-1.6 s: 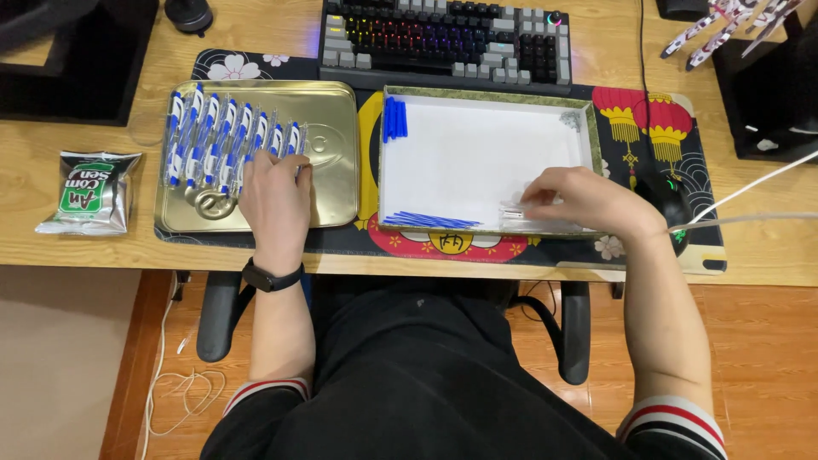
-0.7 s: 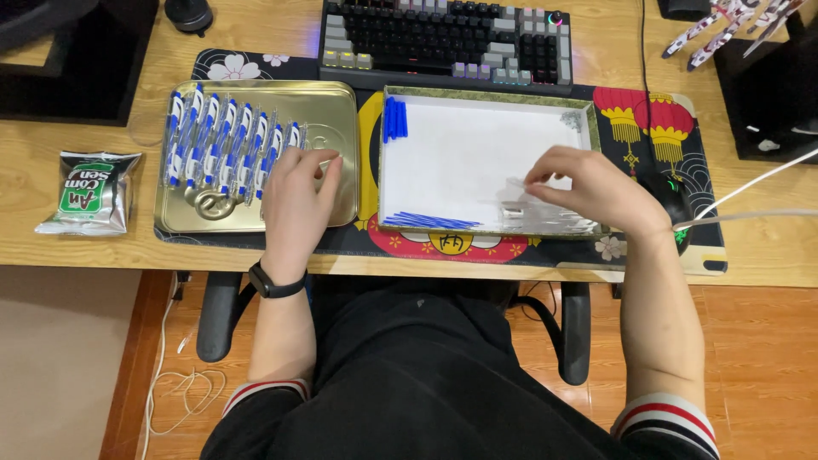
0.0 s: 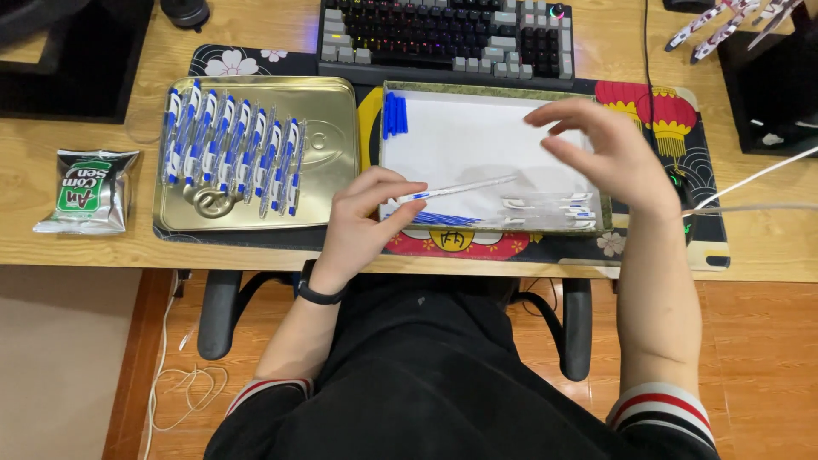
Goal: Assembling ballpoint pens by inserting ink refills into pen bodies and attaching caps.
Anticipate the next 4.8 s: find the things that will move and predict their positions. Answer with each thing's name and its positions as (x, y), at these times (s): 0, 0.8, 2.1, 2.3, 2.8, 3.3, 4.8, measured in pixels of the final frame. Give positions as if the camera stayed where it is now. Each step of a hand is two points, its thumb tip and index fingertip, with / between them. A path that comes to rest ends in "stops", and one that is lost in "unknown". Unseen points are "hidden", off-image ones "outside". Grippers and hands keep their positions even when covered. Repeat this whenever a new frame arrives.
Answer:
clear pen barrel with white clip: (450, 189) (363, 177) (430, 201) (428, 203) (427, 209) (411, 190) (395, 185)
small metal spring: hidden (571, 117) (467, 189) (455, 196) hidden hidden hidden
left hand: (422, 204)/(425, 188) (376, 179)/(367, 180) (436, 212)/(445, 197) (437, 213)/(445, 199) (434, 214)/(444, 201) (421, 195)/(425, 178) (410, 187)/(411, 166)
right hand: (542, 143)/(530, 120) (576, 122)/(575, 122) (478, 191)/(473, 187) (463, 199)/(459, 195) (459, 209)/(459, 204) (437, 194)/(432, 180) (436, 190)/(425, 181)

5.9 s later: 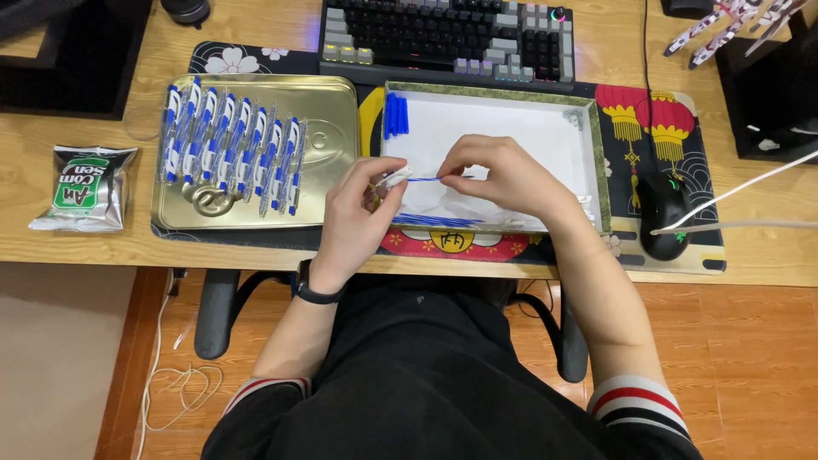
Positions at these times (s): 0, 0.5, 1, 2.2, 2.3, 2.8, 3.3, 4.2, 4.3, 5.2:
clear pen barrel with white clip: (390, 181) (394, 187) (396, 192) (390, 184) (389, 184) (395, 191) (397, 198) (398, 203) (398, 205) (406, 211)
thin blue ink refill: (437, 179) (475, 139) (466, 147) (382, 191) (383, 190) hidden hidden hidden hidden hidden
blue pen plunger cap: hidden hidden hidden (410, 123) (419, 136) (442, 160) (438, 175) (434, 185) (432, 189) (425, 202)
left hand: (402, 185)/(406, 162) (410, 186)/(416, 166) (415, 190)/(421, 171) (408, 186)/(406, 156) (407, 186)/(406, 156) (412, 191)/(417, 174) (419, 192)/(419, 176) (420, 199)/(426, 186) (420, 199)/(426, 190) (428, 207)/(433, 196)
right hand: (444, 183)/(437, 177) (464, 154)/(466, 139) (458, 153)/(460, 141) (441, 140)/(420, 129) (446, 140)/(430, 133) (447, 170)/(437, 148) (441, 176)/(436, 164) (437, 190)/(436, 178) (434, 194)/(432, 182) (442, 221)/(422, 176)

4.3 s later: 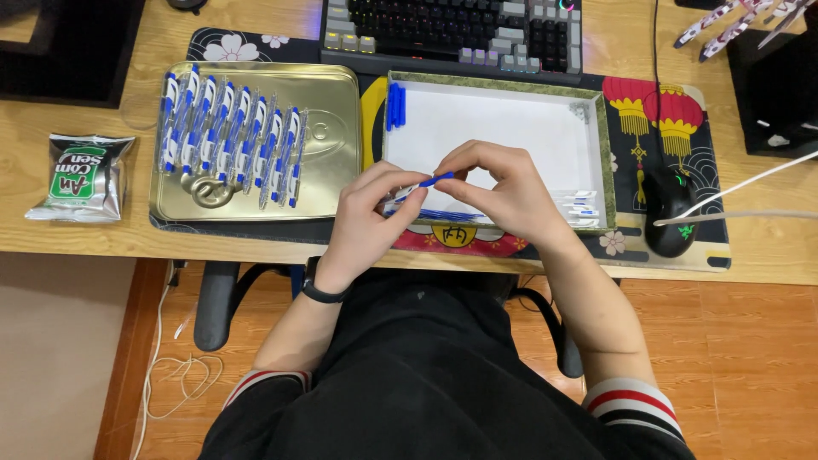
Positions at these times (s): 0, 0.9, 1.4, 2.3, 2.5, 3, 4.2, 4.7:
clear pen barrel with white clip: (400, 195) (415, 203) (414, 203) (356, 140) (358, 137) (369, 147) (321, 136) (316, 146)
blue pen plunger cap: (436, 180) (430, 194) (436, 189) (360, 121) (363, 118) (379, 134) (316, 112) (315, 115)
left hand: (423, 190)/(429, 181) (431, 198)/(436, 187) (439, 201)/(442, 179) (361, 148)/(350, 107) (358, 150)/(347, 130) (353, 164)/(366, 155) (325, 149)/(318, 143) (346, 157)/(341, 148)
right hand: (437, 185)/(436, 173) (445, 213)/(425, 166) (472, 208)/(456, 149) (591, 436)/(621, 441) (599, 446)/(638, 448) (605, 443)/(636, 440) (518, 201)/(517, 188) (519, 202)/(518, 189)

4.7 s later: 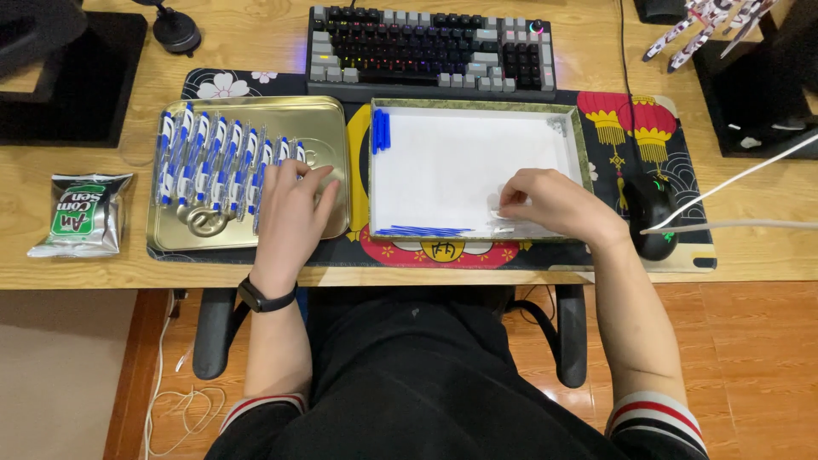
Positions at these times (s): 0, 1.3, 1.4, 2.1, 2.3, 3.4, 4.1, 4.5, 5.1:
clear pen barrel with white clip: (527, 206) (400, 178) (400, 179) (337, 190) (317, 189) (418, 211) (409, 206) (390, 205) (384, 198)
thin blue ink refill: hidden hidden hidden hidden hidden hidden (419, 226) (432, 201) (437, 192)
left hand: (334, 183)/(330, 174) (384, 197)/(378, 189) (383, 196)/(376, 188) (336, 185)/(328, 183) (345, 193)/(333, 184) (420, 220)/(434, 199) (411, 215)/(423, 192) (400, 211)/(402, 198) (396, 201)/(393, 195)
right hand: (503, 217)/(502, 204) (558, 137)/(557, 131) (558, 137)/(556, 133) (555, 159)/(566, 162) (541, 165)/(550, 165) (455, 186)/(439, 163) (428, 229)/(440, 228) (438, 205)/(431, 201) (438, 196)/(426, 187)

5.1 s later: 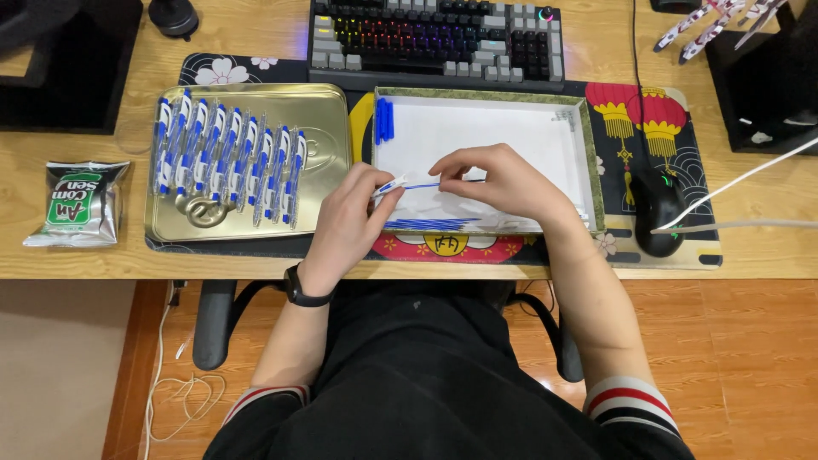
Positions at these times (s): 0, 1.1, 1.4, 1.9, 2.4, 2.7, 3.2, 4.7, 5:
clear pen barrel with white clip: (387, 189) (388, 193) (381, 188) (374, 190) (378, 188) (377, 189) (375, 197) (393, 204) (397, 206)
thin blue ink refill: (441, 184) (441, 168) (387, 185) (376, 190) (379, 189) (379, 190) hidden hidden hidden
blue pen plunger cap: hidden hidden (389, 119) (389, 119) (397, 123) (407, 123) (422, 143) (428, 192) (420, 198)
left hand: (400, 192)/(396, 186) (399, 194)/(410, 176) (395, 190)/(395, 163) (395, 189)/(394, 162) (394, 189)/(395, 163) (395, 190)/(396, 163) (395, 191)/(406, 174) (411, 205)/(417, 193) (416, 206)/(417, 194)
right hand: (442, 188)/(430, 178) (442, 171)/(437, 160) (427, 153)/(409, 129) (425, 144)/(394, 125) (422, 141)/(398, 122) (427, 138)/(404, 120) (449, 147)/(433, 138) (429, 197)/(429, 183) (423, 204)/(413, 196)

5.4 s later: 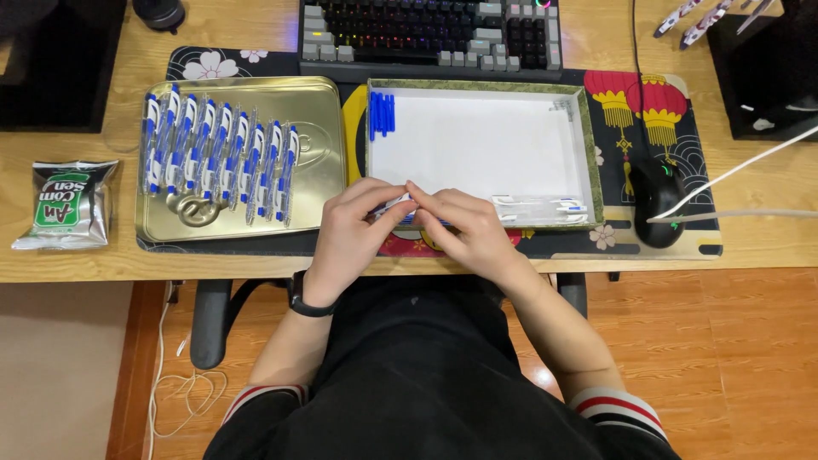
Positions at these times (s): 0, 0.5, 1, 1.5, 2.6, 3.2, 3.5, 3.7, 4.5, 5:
clear pen barrel with white clip: (392, 206) (398, 195) (342, 170) (299, 160) (307, 147) stops
blue pen plunger cap: (409, 197) (417, 184) (353, 158) (303, 152) hidden (301, 193) stops
clear pen barrel with white clip: hidden hidden hidden hidden (526, 200) (502, 176) (467, 212) (463, 210) (441, 191) (433, 207)
small metal spring: hidden hidden hidden hidden hidden hidden hidden hidden (555, 115) (512, 153)
left hand: (411, 202)/(412, 192) (405, 202)/(409, 168) (351, 176)/(353, 143) (312, 159)/(309, 144) (320, 183)/(312, 176) (420, 208)/(422, 173) (431, 219)/(446, 199) (436, 227)/(455, 197) (422, 210)/(437, 186) (427, 215)/(437, 197)
right hand: (422, 213)/(406, 189) (460, 196)/(450, 157) (456, 192)/(445, 165) (453, 195)/(443, 169) (494, 213)/(497, 196) (490, 183)/(484, 170) (511, 185)/(508, 179) (498, 188)/(489, 179) (560, 113)/(560, 116) (514, 152)/(517, 141)

